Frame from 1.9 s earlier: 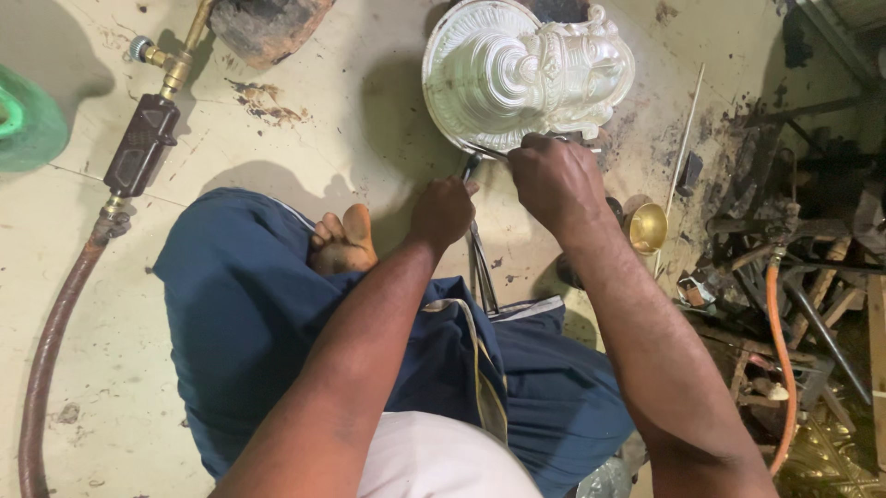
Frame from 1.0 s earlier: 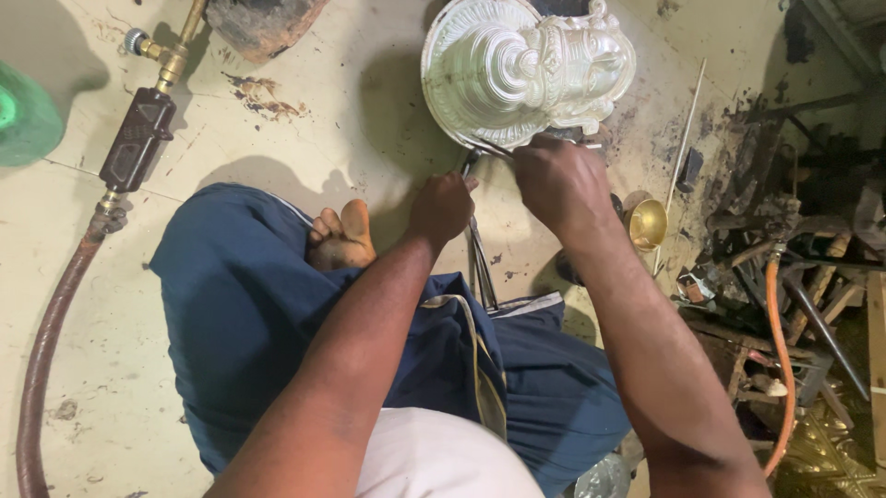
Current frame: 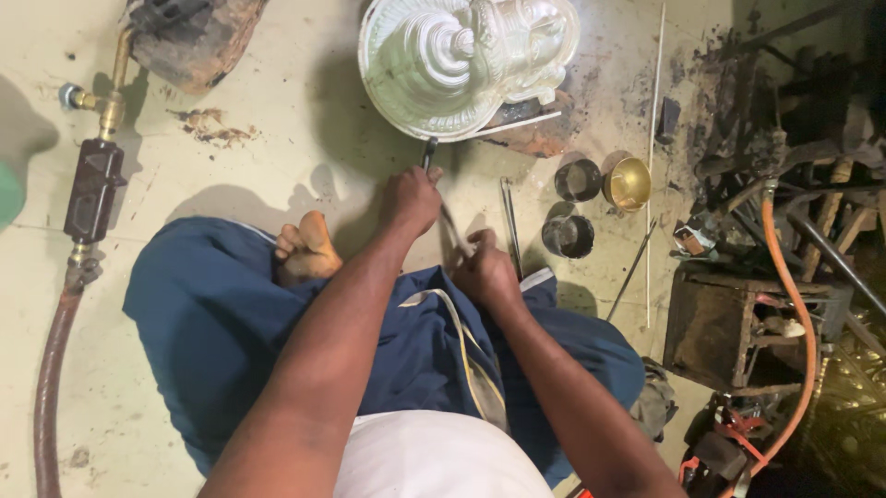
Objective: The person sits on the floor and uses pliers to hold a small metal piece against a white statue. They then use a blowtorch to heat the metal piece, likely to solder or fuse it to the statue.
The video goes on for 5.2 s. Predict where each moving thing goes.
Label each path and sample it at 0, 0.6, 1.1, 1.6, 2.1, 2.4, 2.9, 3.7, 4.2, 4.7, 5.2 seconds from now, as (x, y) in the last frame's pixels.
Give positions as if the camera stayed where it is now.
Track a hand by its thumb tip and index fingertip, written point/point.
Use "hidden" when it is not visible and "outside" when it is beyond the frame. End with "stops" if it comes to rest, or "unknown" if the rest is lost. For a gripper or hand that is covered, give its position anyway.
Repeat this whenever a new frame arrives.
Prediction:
brass blowtorch with brown handle: (100, 163) (100, 163) (100, 163) (100, 163) (100, 163) (100, 163) (100, 163) (100, 163) (100, 163) (109, 139) (184, 227)
black iron pincers: (422, 174) (422, 173) (422, 173) (423, 172) (422, 172) (421, 172) (431, 171) (414, 178) (379, 172) stops
long-nosed metal pliers: (457, 238) (476, 204) (454, 189) (452, 181) stops
silver-white deity head statue: (467, 58) (466, 65) (470, 52) (472, 48) (473, 49) (474, 50) (506, 54) (512, 64) stops
left hand: (438, 168)/(425, 184) (440, 168)/(428, 186) (440, 167)/(426, 184) (442, 167)/(427, 186) (443, 168)/(427, 187) (443, 166)/(426, 185) (456, 162)/(436, 175) (436, 169)/(416, 181) (407, 201)/(372, 156) (131, 164)/(5, 98) (228, 248)/(118, 110)
right hand: (457, 260)/(472, 242) (476, 218)/(483, 221) (463, 213)/(467, 212) (453, 216)/(459, 207) (448, 194)/(451, 204) (449, 198)/(446, 209) (454, 193)/(452, 206) (455, 198)/(448, 201) (453, 202)/(447, 200) (451, 202)/(442, 209) (452, 200)/(443, 209)

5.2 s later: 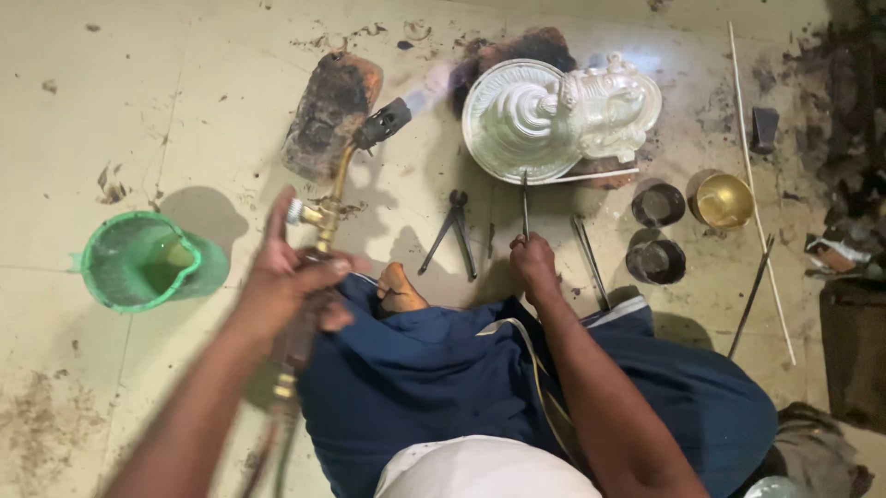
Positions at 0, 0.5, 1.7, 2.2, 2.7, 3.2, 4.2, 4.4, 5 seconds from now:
brass blowtorch with brown handle: (317, 270) (459, 289) stops
left hand: (338, 268)/(281, 192) (474, 270)/(463, 271) (466, 276)/(461, 278) (465, 279)/(459, 280) (468, 280)/(456, 275) (466, 275)/(450, 260) (467, 272)/(447, 261) (468, 272)/(446, 261) (464, 271)/(447, 269)

